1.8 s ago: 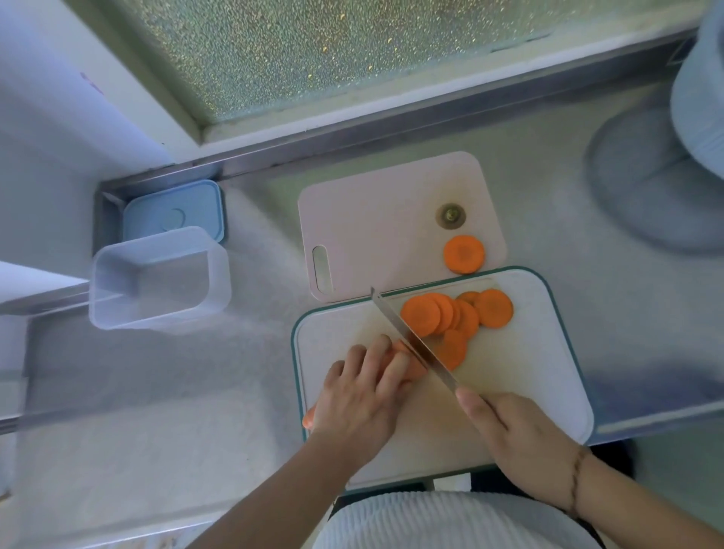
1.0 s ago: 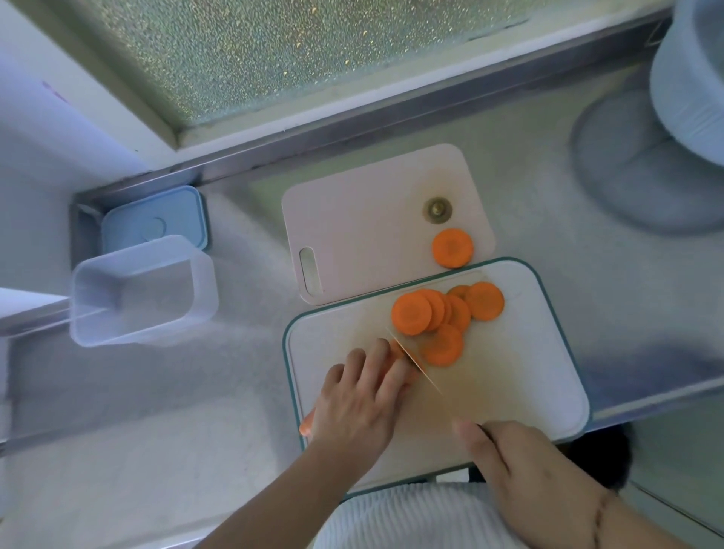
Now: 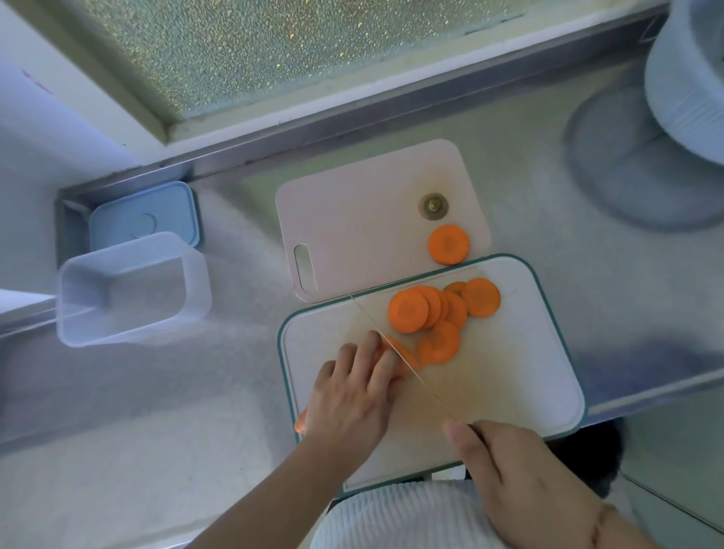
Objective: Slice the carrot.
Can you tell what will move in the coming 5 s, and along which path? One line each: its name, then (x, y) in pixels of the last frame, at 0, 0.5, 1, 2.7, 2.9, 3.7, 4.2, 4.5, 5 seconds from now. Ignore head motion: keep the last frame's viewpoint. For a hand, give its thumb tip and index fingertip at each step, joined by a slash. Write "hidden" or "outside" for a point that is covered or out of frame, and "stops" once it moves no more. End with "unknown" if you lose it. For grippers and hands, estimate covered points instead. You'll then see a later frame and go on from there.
kitchen knife: (434, 396) (442, 411) (437, 406) (440, 412) (439, 411) (425, 393) (410, 364) (424, 406) (423, 401)
carrot: (354, 386) (350, 385) (347, 385) (363, 403) (363, 401) (351, 406) (343, 414) (349, 411) (351, 404)
left hand: (394, 374)/(388, 349) (392, 371)/(389, 348) (396, 370)/(386, 347) (402, 389)/(390, 362) (401, 386)/(389, 366) (398, 384)/(390, 363) (390, 389)/(379, 353) (390, 388)/(382, 358) (390, 387)/(380, 361)
right hand: (470, 437)/(467, 465) (457, 428)/(468, 471) (445, 416)/(455, 467) (504, 476)/(487, 482) (465, 451)/(465, 467) (429, 403)/(453, 451) (432, 388)/(459, 435) (452, 445)/(473, 478) (442, 428)/(468, 475)

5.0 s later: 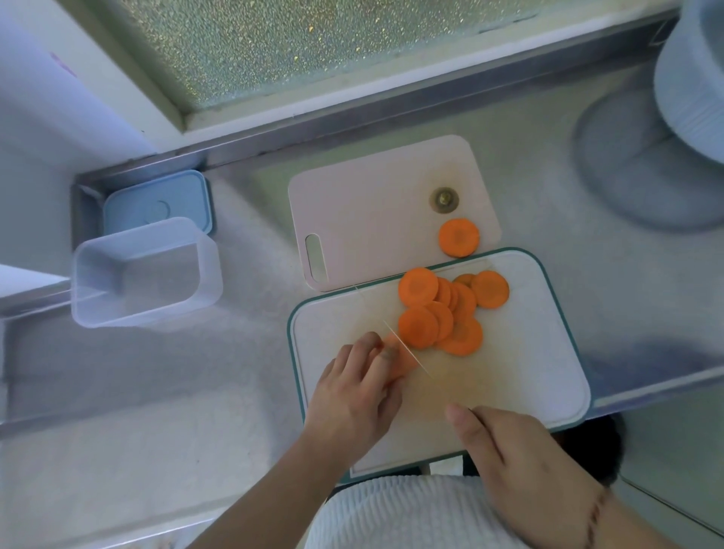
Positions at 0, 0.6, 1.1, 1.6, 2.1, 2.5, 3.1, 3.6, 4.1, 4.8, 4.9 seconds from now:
kitchen knife: (436, 383) (424, 374) (429, 384) (413, 342) (430, 387) (427, 381) (479, 329) (504, 328) (509, 335) (437, 403) (437, 404)
carrot: (369, 379) (368, 377) (364, 376) (364, 384) (362, 377) (361, 372) (371, 366) (371, 366) (371, 366) (355, 399) (357, 399)
carrot slice: hidden hidden hidden hidden (436, 395) (436, 395) (440, 392) (434, 321) (417, 326) stops
left hand: (399, 375)/(390, 349) (400, 374)/(394, 349) (396, 367)/(387, 340) (397, 376)/(385, 341) (389, 373)/(387, 348) (389, 373)/(388, 347) (431, 415)/(416, 373) (416, 306)/(419, 312) (382, 287)/(373, 281) (388, 391)/(387, 353) (389, 390)/(387, 354)
right hand: (457, 406)/(478, 456) (441, 392)/(450, 438) (439, 396)/(452, 445) (435, 367)/(458, 417) (455, 410)/(474, 460) (464, 413)/(474, 451) (503, 351)/(526, 412) (527, 357)/(559, 417) (537, 367)/(564, 427) (465, 434)/(459, 458) (455, 427)/(457, 462)

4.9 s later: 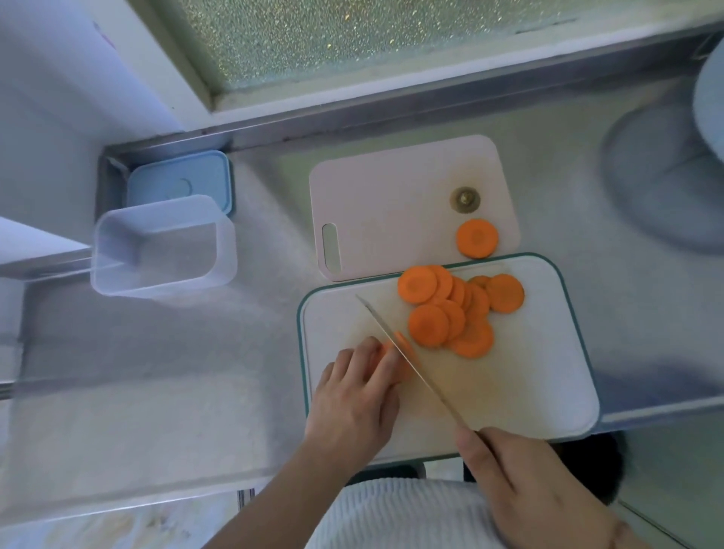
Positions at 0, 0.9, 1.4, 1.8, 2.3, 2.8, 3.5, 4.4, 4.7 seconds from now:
kitchen knife: (443, 401) (415, 361) (408, 347) (423, 354) (433, 388) (435, 388) (440, 397) (435, 395) (426, 378)
right hand: (462, 425)/(458, 461) (430, 377)/(445, 424) (418, 360)/(440, 407) (450, 389)/(466, 441) (476, 433)/(468, 459) (471, 430)/(472, 458) (457, 417)/(457, 461) (480, 441)/(466, 464) (444, 402)/(465, 452)

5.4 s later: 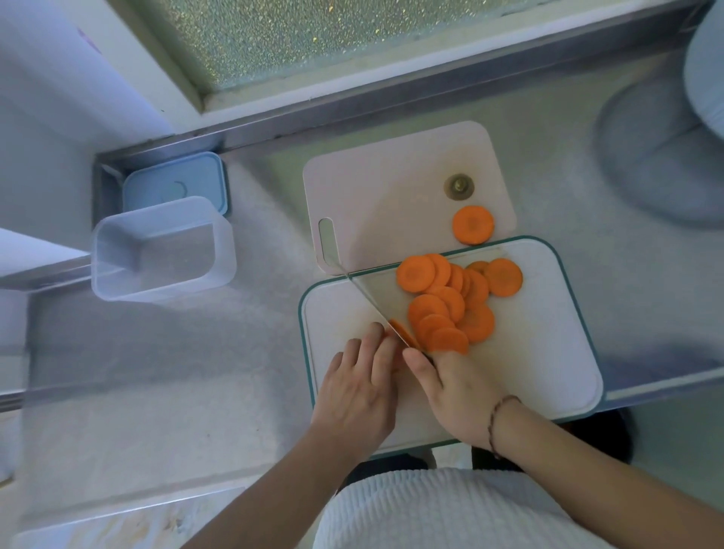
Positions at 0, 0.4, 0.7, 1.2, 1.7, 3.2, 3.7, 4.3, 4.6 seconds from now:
kitchen knife: (396, 333) (420, 350) (432, 379) (387, 334) (408, 349) (425, 389) (406, 334) (457, 306) (493, 299)
carrot: (366, 371) (367, 371) (367, 372) (365, 373) (366, 373) (363, 384) (363, 384) (359, 386) (360, 391)
left hand: (396, 373)/(396, 336) (392, 369)/(392, 340) (393, 370)/(394, 338) (393, 380)/(393, 342) (394, 379)/(395, 343) (387, 381)/(388, 353) (391, 378)/(388, 352) (386, 380)/(388, 356) (424, 380)/(402, 343)
right hand: (406, 347)/(404, 344) (452, 381)/(474, 430) (471, 416)/(474, 451) (396, 349)/(406, 364) (414, 355)/(414, 384) (440, 406)/(436, 435) (428, 350)/(446, 399) (487, 318)/(500, 380) (519, 316)/(531, 379)

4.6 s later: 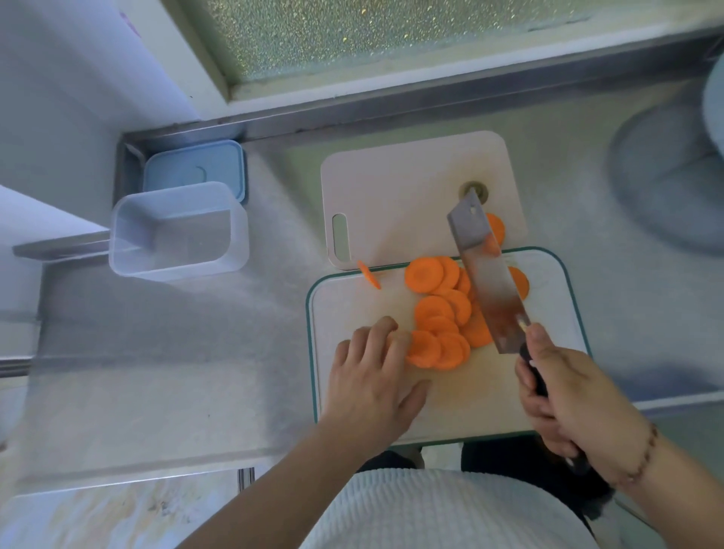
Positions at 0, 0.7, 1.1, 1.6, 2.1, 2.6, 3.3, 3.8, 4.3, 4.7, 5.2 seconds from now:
kitchen knife: (500, 303) (513, 310) (526, 318) (542, 314) (535, 317) (448, 368) (439, 376) (453, 407) (448, 404) (447, 402) (410, 354)
carrot: (361, 385) (362, 383) (362, 383) (362, 383) (362, 383) (362, 386) (377, 382) (375, 389) stops
bunch of carrot slices: (437, 343) (441, 341) (448, 338) (454, 327) (410, 299) (400, 295) stops
left hand: (425, 378)/(406, 341) (443, 369)/(426, 332) (445, 366)/(429, 304) (447, 340)/(442, 310) (411, 300)/(409, 265) (378, 389)/(384, 353) (399, 381)/(404, 348) (388, 388)/(397, 362) (387, 384)/(396, 361) stops
right hand: (524, 322)/(531, 384) (538, 333)/(547, 397) (552, 341)/(559, 405) (568, 342)/(568, 401) (555, 342)/(572, 404) (473, 383)/(509, 426) (463, 396)/(487, 442) (493, 441)/(451, 435) (474, 420)/(476, 468) (469, 416)/(458, 449) (423, 352)/(455, 405)

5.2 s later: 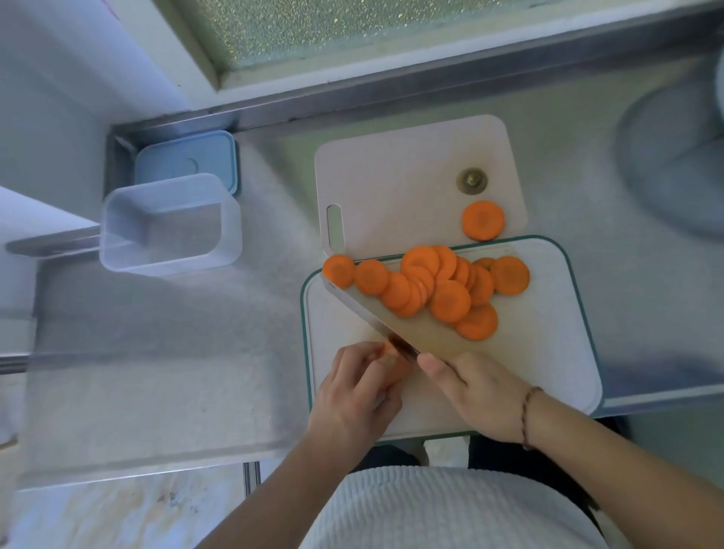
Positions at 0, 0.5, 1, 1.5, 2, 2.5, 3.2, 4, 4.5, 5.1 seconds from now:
kitchen knife: (405, 348) (447, 374) (429, 377) (443, 387) (411, 328) (433, 388) (424, 377) (391, 340) (419, 370) (421, 377)
left hand: (389, 378)/(391, 351) (388, 373)/(390, 346) (388, 374)/(395, 343) (388, 372)/(388, 350) (386, 372)/(383, 345) (386, 372)/(380, 357) (383, 374)/(381, 366) (389, 376)/(387, 353) (384, 379)/(382, 350) (383, 379)/(382, 356)
right hand: (418, 346)/(452, 399) (467, 394)/(500, 436) (459, 401)/(471, 441) (461, 400)/(487, 447) (430, 334)/(464, 391) (464, 408)/(481, 453) (445, 387)/(470, 437) (403, 344)/(439, 388) (440, 388)/(480, 428) (443, 399)/(473, 441)

